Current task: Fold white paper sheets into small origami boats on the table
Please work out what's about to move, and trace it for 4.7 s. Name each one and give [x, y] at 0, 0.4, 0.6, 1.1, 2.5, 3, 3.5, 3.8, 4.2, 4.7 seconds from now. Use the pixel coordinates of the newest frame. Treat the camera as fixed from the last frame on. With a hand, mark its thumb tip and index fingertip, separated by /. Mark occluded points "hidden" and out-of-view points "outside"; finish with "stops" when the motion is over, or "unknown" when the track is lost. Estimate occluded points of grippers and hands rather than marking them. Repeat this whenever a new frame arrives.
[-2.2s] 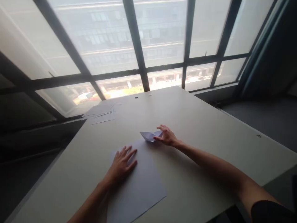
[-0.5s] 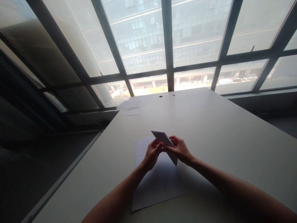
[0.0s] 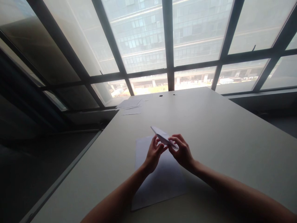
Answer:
folded white paper origami boat: [164, 138] [165, 138] [164, 140] [164, 136] [165, 137] [167, 138] [165, 143] [165, 143] [166, 153] [167, 151]
left hand: [163, 143]/[162, 134] [166, 145]/[164, 134] [165, 144]/[159, 131] [164, 144]/[155, 131] [161, 143]/[162, 140] [165, 150]/[161, 142] [160, 142]/[160, 133] [160, 142]/[161, 134] [166, 147]/[167, 144] [166, 147]/[166, 146]
right hand: [170, 146]/[168, 141] [166, 147]/[166, 136] [167, 146]/[167, 139] [169, 143]/[170, 141] [176, 134]/[172, 129] [169, 149]/[172, 132] [166, 156]/[170, 132] [167, 156]/[169, 132] [168, 146]/[167, 147] [168, 144]/[169, 146]

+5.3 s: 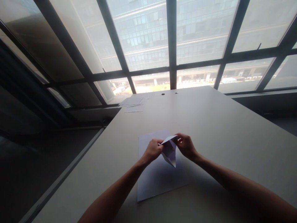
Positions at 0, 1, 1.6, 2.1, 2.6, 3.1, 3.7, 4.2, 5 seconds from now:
folded white paper origami boat: [169, 149] [173, 143] [173, 145] [169, 144] [171, 144] [173, 152] [172, 150] [170, 137] [171, 143]
left hand: [167, 144]/[169, 148] [167, 139]/[166, 140] [166, 140]/[166, 140] [165, 142]/[164, 144] [169, 142]/[166, 132] [166, 142]/[170, 142] [162, 145]/[167, 145] [157, 133]/[157, 126] [170, 140]/[170, 139]
right hand: [173, 137]/[174, 139] [174, 137]/[172, 139] [174, 137]/[171, 139] [170, 142]/[169, 141] [174, 137]/[174, 137] [177, 145]/[173, 146] [178, 135]/[168, 135] [178, 134]/[178, 126] [173, 140]/[170, 139]

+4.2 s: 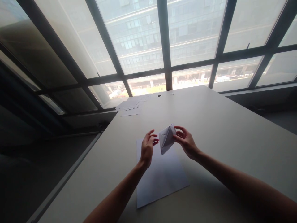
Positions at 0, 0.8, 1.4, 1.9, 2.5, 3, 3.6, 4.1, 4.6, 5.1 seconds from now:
folded white paper origami boat: [167, 139] [167, 145] [170, 140] [169, 140] [169, 140] [169, 137] [169, 138] [169, 145] [172, 144] [167, 146]
left hand: [153, 136]/[153, 129] [166, 142]/[167, 141] [170, 145]/[170, 138] [168, 144]/[168, 137] [168, 144]/[169, 134] [169, 142]/[164, 131] [171, 151]/[165, 141] [165, 152]/[167, 157] [160, 143]/[161, 133] [163, 144]/[167, 144]
right hand: [174, 136]/[174, 128] [169, 142]/[167, 142] [171, 141]/[168, 138] [167, 144]/[166, 136] [171, 143]/[167, 136] [172, 140]/[170, 133] [173, 152]/[169, 137] [179, 142]/[173, 144] [173, 141]/[172, 139] [169, 146]/[170, 142]

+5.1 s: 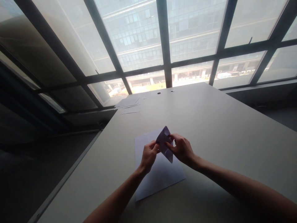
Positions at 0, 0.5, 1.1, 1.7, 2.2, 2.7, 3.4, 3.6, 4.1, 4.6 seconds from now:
folded white paper origami boat: [165, 143] [171, 144] [170, 147] [162, 140] [161, 139] [163, 141] [158, 142] [161, 142] stops
left hand: [160, 142]/[165, 141] [165, 147]/[165, 139] [165, 148]/[164, 137] [155, 141]/[160, 135] [152, 142]/[161, 139] [163, 149]/[159, 136] [162, 147]/[158, 137] [164, 147]/[163, 137] [161, 146]/[161, 142] [161, 147]/[159, 137]
right hand: [167, 143]/[168, 139] [168, 146]/[170, 147] [165, 144]/[166, 146] [172, 137]/[170, 129] [168, 146]/[168, 147] [169, 146]/[170, 145] [166, 146]/[167, 141] [167, 146]/[165, 142] [166, 146]/[165, 143] [168, 143]/[166, 143]

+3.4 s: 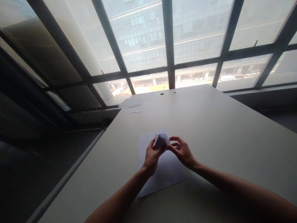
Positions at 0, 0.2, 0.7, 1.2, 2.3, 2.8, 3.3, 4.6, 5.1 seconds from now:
folded white paper origami boat: [162, 141] [165, 140] [165, 141] [167, 141] [169, 144] [170, 147] [168, 141] stops
left hand: [165, 145]/[161, 136] [167, 145]/[167, 136] [165, 144]/[164, 141] [165, 145]/[162, 136] [168, 149]/[168, 141] [167, 150]/[170, 142] [164, 152]/[169, 147] [166, 159]/[160, 148] [164, 151]/[163, 143]
right hand: [170, 145]/[170, 140] [170, 144]/[168, 141] [170, 144]/[169, 142] [171, 142]/[169, 142] [174, 142]/[171, 144] [171, 142]/[167, 142] [172, 149]/[170, 135] [175, 142]/[172, 133] [176, 140]/[177, 129]

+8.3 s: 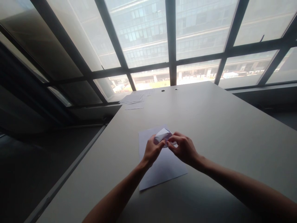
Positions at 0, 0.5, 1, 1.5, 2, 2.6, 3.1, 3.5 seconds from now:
folded white paper origami boat: [163, 137] [164, 139] [172, 135] [169, 136] [171, 139] [172, 141] [167, 142] [168, 141]
left hand: [166, 139]/[164, 136] [167, 141]/[165, 136] [165, 140]/[170, 135] [162, 138]/[165, 138] [158, 134]/[168, 137] [162, 142]/[168, 145] [168, 144]/[165, 150] [167, 143]/[165, 149]
right hand: [169, 142]/[170, 145] [171, 145]/[172, 149] [175, 134]/[174, 130] [173, 138]/[171, 137] [179, 138]/[174, 133] [177, 141]/[171, 138] [172, 145]/[169, 148] [174, 142]/[173, 148]

